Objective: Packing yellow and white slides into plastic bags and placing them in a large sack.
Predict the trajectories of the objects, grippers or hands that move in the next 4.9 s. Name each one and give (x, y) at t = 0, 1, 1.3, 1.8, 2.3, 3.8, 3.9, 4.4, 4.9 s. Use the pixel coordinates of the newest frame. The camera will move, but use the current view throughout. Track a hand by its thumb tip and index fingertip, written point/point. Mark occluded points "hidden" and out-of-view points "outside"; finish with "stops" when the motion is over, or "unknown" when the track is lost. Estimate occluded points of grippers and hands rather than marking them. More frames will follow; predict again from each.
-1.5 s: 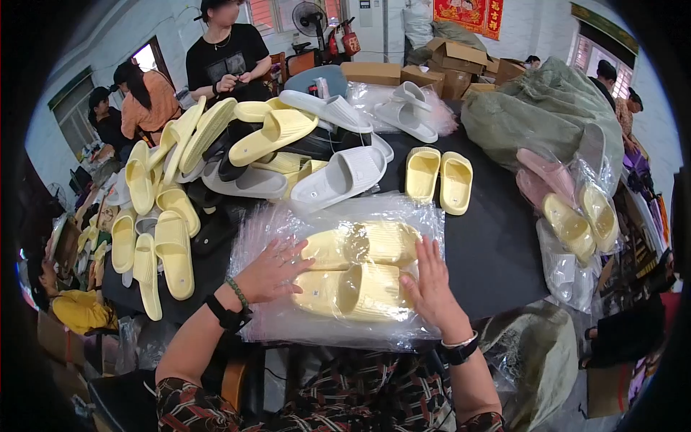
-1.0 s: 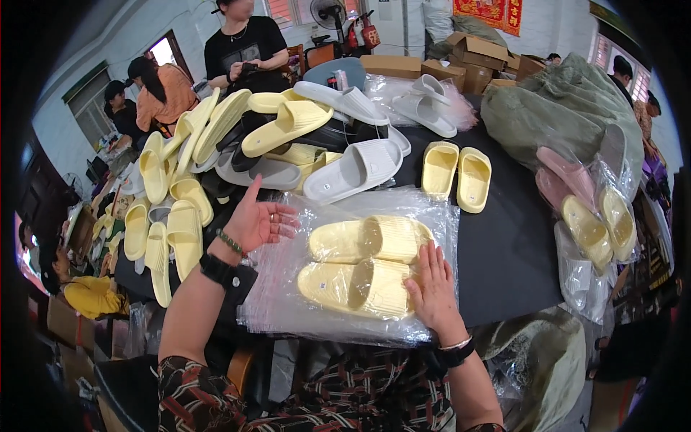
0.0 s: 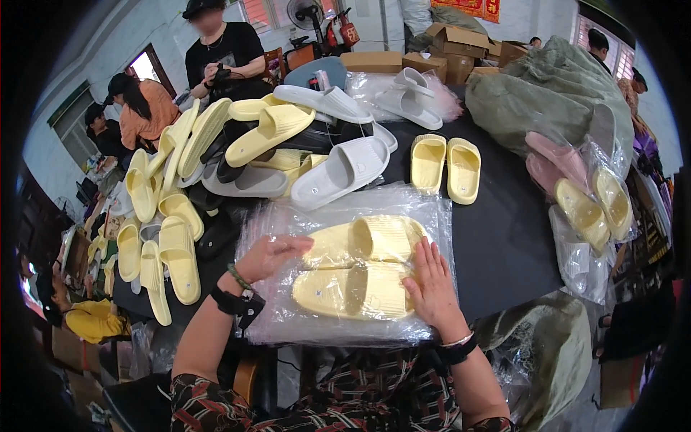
pair of yellow slides: (360, 268) (350, 267) (307, 264) (303, 269) (297, 272) (312, 260) (288, 262) (341, 270) (316, 286)
left hand: (295, 259)/(308, 238) (339, 270)/(349, 262) (292, 268)/(305, 257) (289, 272)/(297, 255) (285, 269)/(289, 262) (304, 255)/(293, 260) (281, 256)/(270, 262) (328, 278)/(323, 272) (316, 282)/(307, 283)

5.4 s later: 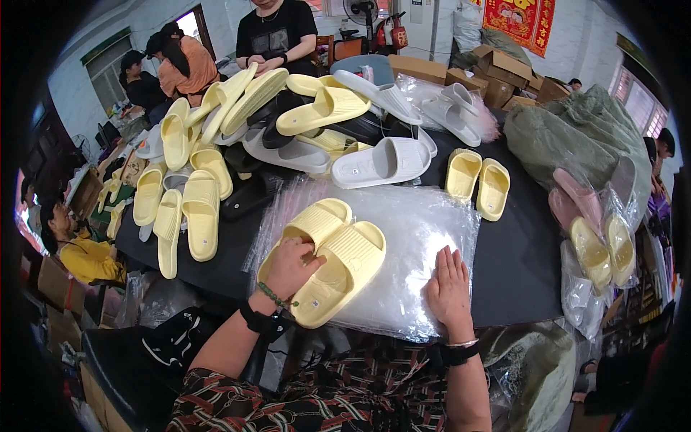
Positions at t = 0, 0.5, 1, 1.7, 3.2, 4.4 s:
pair of yellow slides: (324, 259) (322, 261) (323, 260) (301, 78) (301, 86) (301, 86)
single yellow slide: (201, 214) (201, 214) (201, 214) (201, 214) (178, 193) (177, 208)
left hand: (323, 261)/(312, 256) (321, 262)/(314, 257) (322, 260)/(313, 257) (309, 90)/(295, 86) (202, 228)/(202, 203) (410, 280)/(410, 249)

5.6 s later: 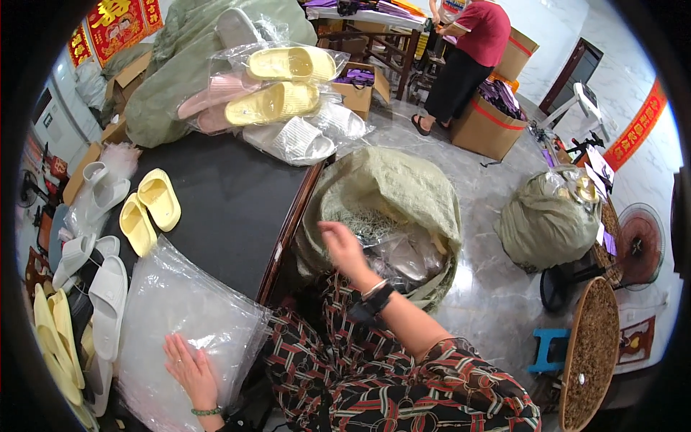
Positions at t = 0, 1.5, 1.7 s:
right hand: (324, 235)/(322, 225) (367, 231)/(376, 229) (361, 236)/(364, 239)

